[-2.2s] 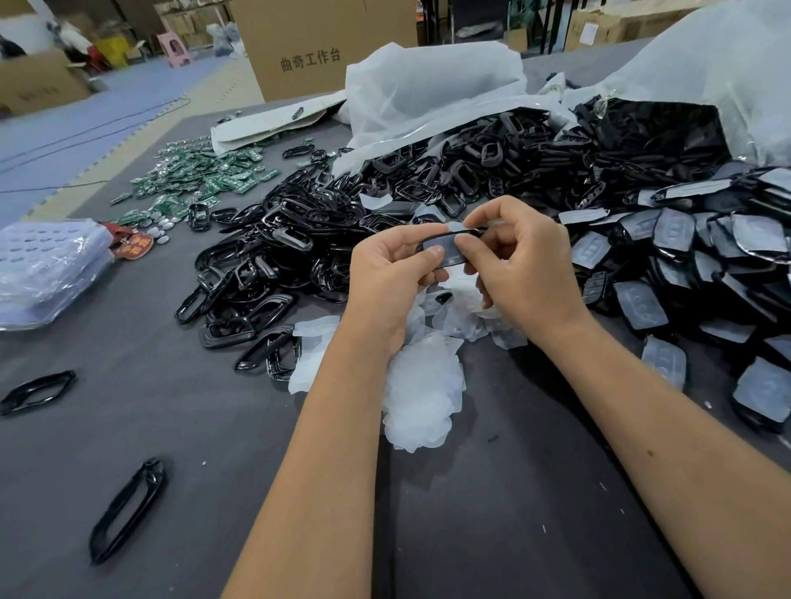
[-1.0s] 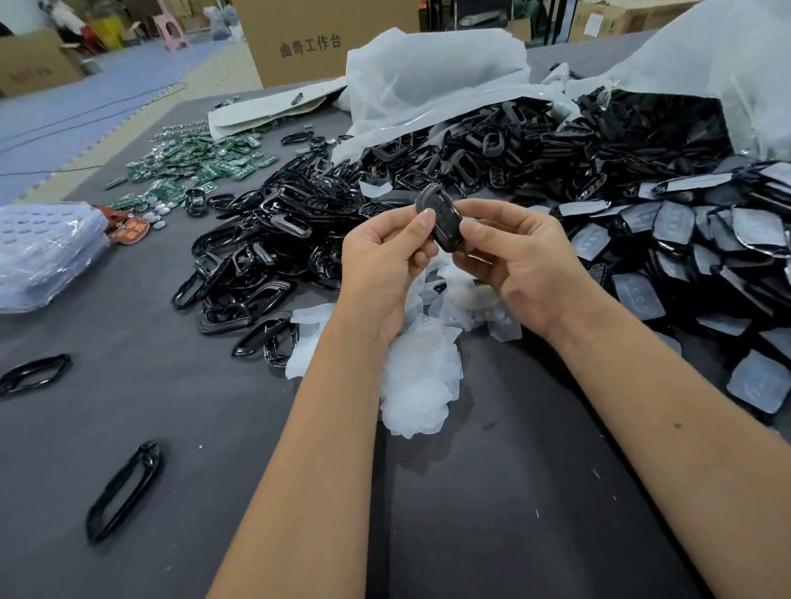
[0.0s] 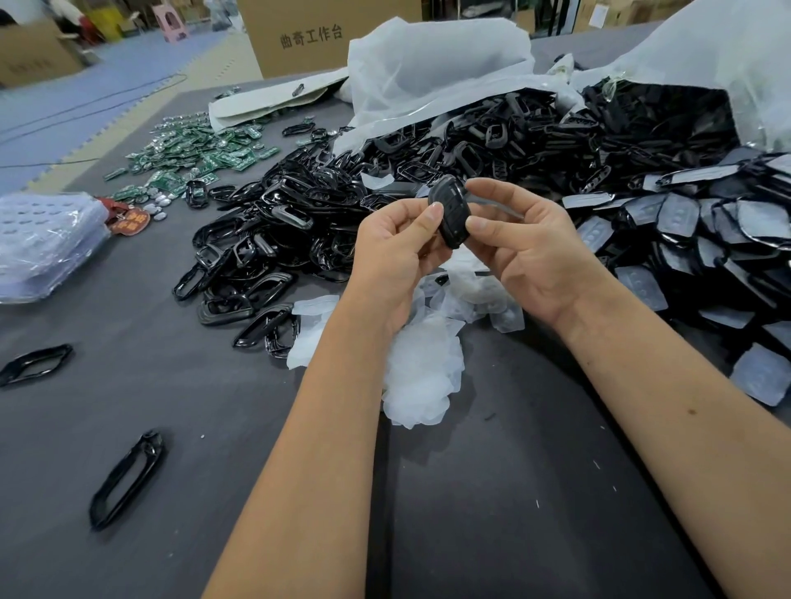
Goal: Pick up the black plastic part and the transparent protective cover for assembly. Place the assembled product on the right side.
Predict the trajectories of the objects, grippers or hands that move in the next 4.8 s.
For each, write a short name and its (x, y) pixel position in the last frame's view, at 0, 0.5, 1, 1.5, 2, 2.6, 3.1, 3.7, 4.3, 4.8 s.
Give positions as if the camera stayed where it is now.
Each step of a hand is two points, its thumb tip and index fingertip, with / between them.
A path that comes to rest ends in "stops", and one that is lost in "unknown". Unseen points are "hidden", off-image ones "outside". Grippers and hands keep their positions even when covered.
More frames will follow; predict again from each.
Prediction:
black key fob shell with clear cover: (450, 210) (461, 219) (498, 228) (692, 225) hidden hidden hidden hidden hidden hidden
black plastic key fob frame: hidden hidden hidden hidden hidden (402, 197) (418, 222) (407, 195) (436, 212) (443, 220)
black oval button insert: hidden hidden hidden hidden hidden hidden (496, 190) (490, 190) (466, 205) (447, 222)
left hand: (436, 214)/(449, 215) (446, 221)/(457, 226) (481, 231)/(489, 225) (699, 233)/(669, 238) (460, 223)/(457, 208) (421, 199)/(411, 186) (418, 185)/(404, 211) (397, 187)/(395, 213) (404, 226)/(424, 200) (418, 226)/(439, 206)
right hand: (469, 226)/(468, 188) (473, 232)/(469, 193) (518, 242)/(504, 204) (718, 217)/(689, 226) (501, 214)/(490, 217) (459, 192)/(475, 176) (521, 167)/(472, 200) (508, 176)/(470, 185) (475, 213)/(465, 197) (462, 219)/(462, 217)

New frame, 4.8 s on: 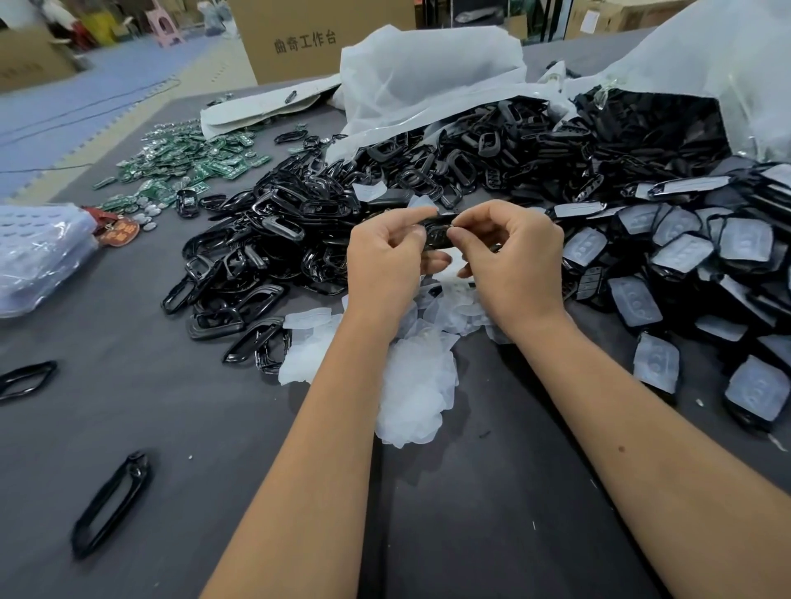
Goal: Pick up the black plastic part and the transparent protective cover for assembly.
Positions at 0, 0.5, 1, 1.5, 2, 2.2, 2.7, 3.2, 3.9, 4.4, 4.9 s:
black plastic key fob frame: (436, 231) (442, 224) (445, 216) (451, 226) (438, 227) (419, 227) (347, 207) (342, 207) (355, 209) (357, 208) (378, 210)
black oval button insert: (440, 233) (443, 227) (448, 221) (452, 228) (439, 231) (423, 231) (349, 208) (344, 207) (357, 208) (359, 208) (381, 212)
left hand: (411, 237)/(432, 216) (428, 234)/(434, 215) (440, 230)/(440, 207) (444, 232)/(443, 218) (428, 240)/(429, 222) (409, 238)/(413, 220) (344, 219)/(338, 199) (338, 219)/(329, 202) (351, 222)/(343, 204) (353, 220)/(347, 204) (374, 224)/(368, 206)
right hand: (455, 230)/(455, 229) (452, 225)/(471, 221) (456, 220)/(463, 233) (450, 237)/(458, 232) (450, 233)/(454, 233) (439, 234)/(458, 214) (378, 329)/(378, 291) (427, 289)/(400, 256) (394, 292)/(394, 271) (409, 264)/(410, 274) (449, 226)/(445, 223)

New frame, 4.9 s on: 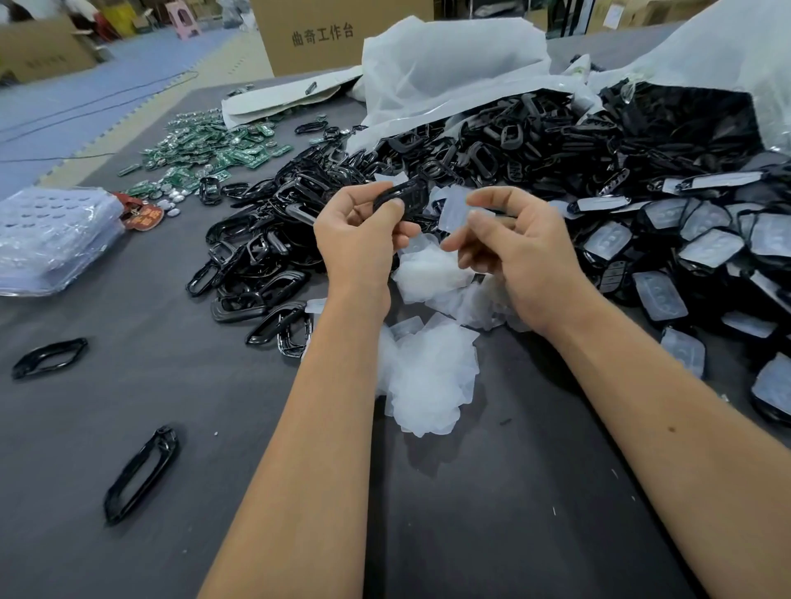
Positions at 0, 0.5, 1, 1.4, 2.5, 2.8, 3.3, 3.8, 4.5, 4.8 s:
black plastic key fob frame: (402, 199) (408, 206) (420, 210) (435, 211) (447, 217) (447, 221) (451, 220) (456, 220) stops
black oval button insert: (404, 200) (411, 208) (423, 212) (436, 212) hidden hidden hidden hidden hidden hidden
transparent protective cover: (455, 210) (474, 214) (482, 217) (470, 216) (452, 221) (449, 225) (452, 224) (457, 223) stops
left hand: (396, 212)/(392, 194) (401, 219)/(398, 201) (413, 220)/(411, 200) (423, 226)/(427, 200) (418, 208)/(453, 202) (426, 210)/(454, 205) (439, 229)/(454, 208) (444, 224)/(457, 210) (456, 220)/(459, 205) (453, 226)/(455, 208)
right hand: (473, 215)/(468, 213) (461, 254)/(467, 217) (487, 207)/(497, 182) (478, 210)/(481, 202) (460, 220)/(481, 213) (460, 223)/(473, 223) (464, 217)/(474, 222) (471, 208)/(484, 222) (474, 207)/(477, 219) (466, 217)/(474, 218)

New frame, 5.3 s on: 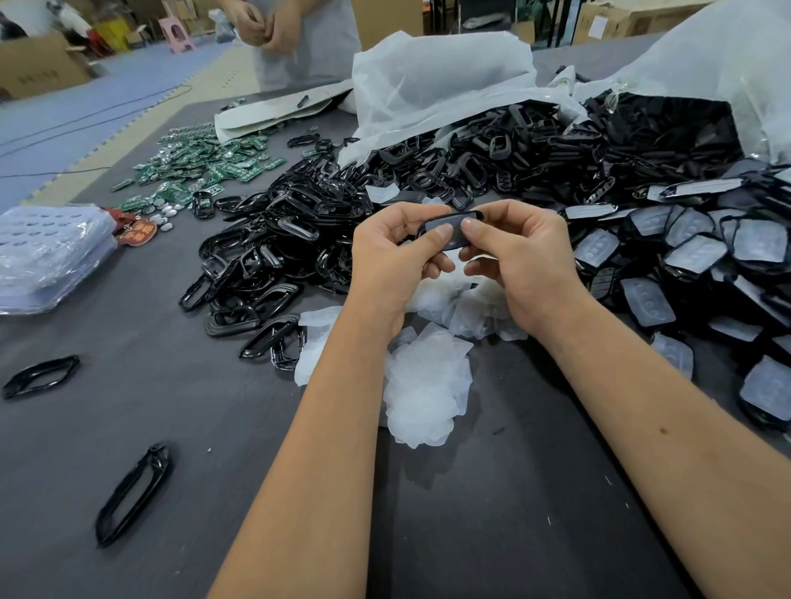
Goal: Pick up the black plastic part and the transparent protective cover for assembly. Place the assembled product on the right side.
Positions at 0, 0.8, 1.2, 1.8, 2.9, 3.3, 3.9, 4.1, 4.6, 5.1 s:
black plastic key fob frame: (450, 230) (454, 232) (448, 236) (440, 223) (457, 215) (466, 214) (467, 219) (482, 219) hidden hidden
transparent protective cover: (451, 232) (454, 235) (449, 238) (436, 224) hidden hidden hidden hidden hidden hidden
left hand: (443, 237)/(445, 219) (440, 229)/(445, 223) (444, 243)/(445, 225) (424, 218)/(429, 215) (443, 214)/(451, 216) (454, 214)/(461, 212) (455, 218)/(461, 219) (462, 209)/(468, 217) (746, 169)/(704, 243) (587, 205)/(564, 248)
right hand: (464, 229)/(465, 226) (468, 227)/(466, 231) (471, 227)/(468, 234) (450, 234)/(448, 217) (478, 214)/(469, 192) (488, 215)/(477, 194) (487, 226)/(480, 195) (491, 232)/(498, 197) (783, 209)/(726, 199) (674, 201)/(619, 206)

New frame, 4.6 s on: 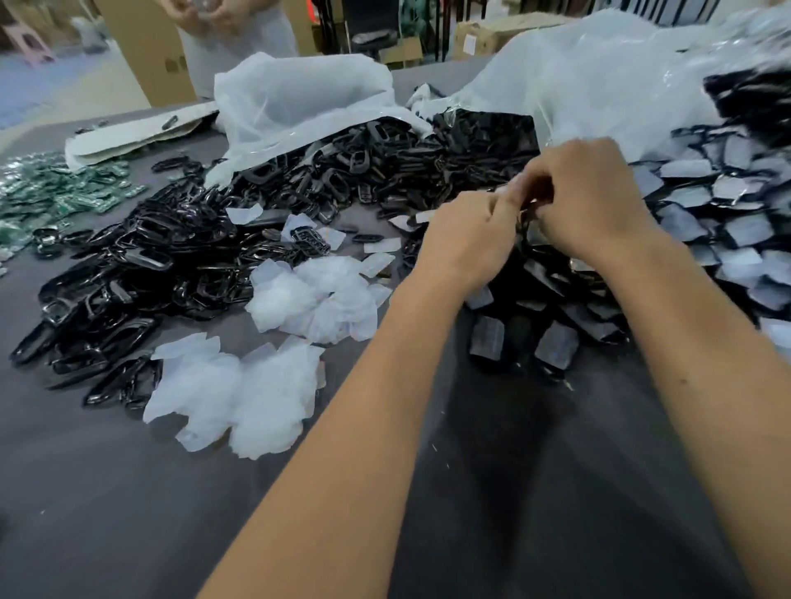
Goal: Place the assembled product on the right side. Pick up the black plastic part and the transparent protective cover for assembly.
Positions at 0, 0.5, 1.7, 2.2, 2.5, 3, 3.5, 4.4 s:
black plastic key fob frame: hidden hidden (272, 237) (269, 245) (276, 241) (281, 249) (266, 242) (312, 250)
black oval button insert: hidden hidden (342, 257) (329, 240) (322, 242) (340, 250) (351, 232) (312, 254)
left hand: (512, 175)/(488, 237) (411, 212)/(398, 251) (283, 227)/(293, 238) (255, 225)/(285, 233) (268, 231)/(289, 234) (267, 235)/(279, 215) (269, 255)/(260, 238) (291, 261)/(302, 241)
right hand: (549, 203)/(513, 199) (472, 203)/(435, 211) (335, 238)/(334, 234) (331, 262)/(332, 226) (333, 256)/(344, 252) (341, 259)/(350, 253) (344, 219)/(340, 229) (326, 246)/(334, 247)

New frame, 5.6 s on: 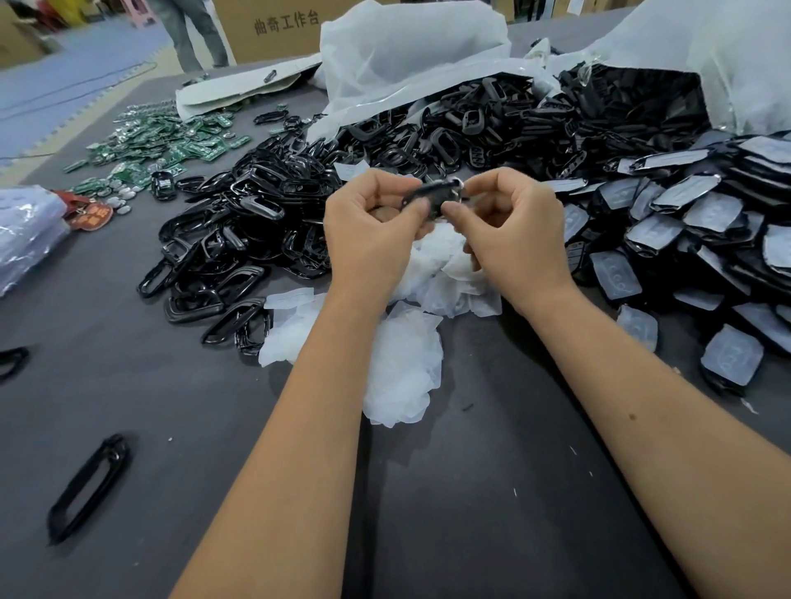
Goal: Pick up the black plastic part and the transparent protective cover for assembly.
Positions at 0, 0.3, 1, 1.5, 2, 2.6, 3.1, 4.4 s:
black plastic key fob frame: (433, 196) (386, 182) (415, 203) (423, 207) (435, 209) (435, 212) (434, 213) (437, 208)
black oval button insert: (434, 200) (388, 183) (418, 204) hidden hidden hidden hidden hidden
transparent protective cover: hidden hidden (458, 190) (432, 209) (435, 213) (436, 214) (435, 216) (437, 209)
left hand: (418, 210)/(416, 195) (377, 197)/(371, 188) (403, 215)/(406, 198) (419, 215)/(421, 195) (401, 216)/(430, 198) (422, 217)/(431, 198) (423, 217)/(433, 199) (431, 218)/(426, 199)
right hand: (446, 206)/(464, 204) (413, 262)/(439, 253) (457, 205)/(458, 195) (444, 206)/(448, 207) (451, 200)/(463, 210) (453, 201)/(464, 212) (452, 203)/(463, 213) (458, 199)/(449, 206)

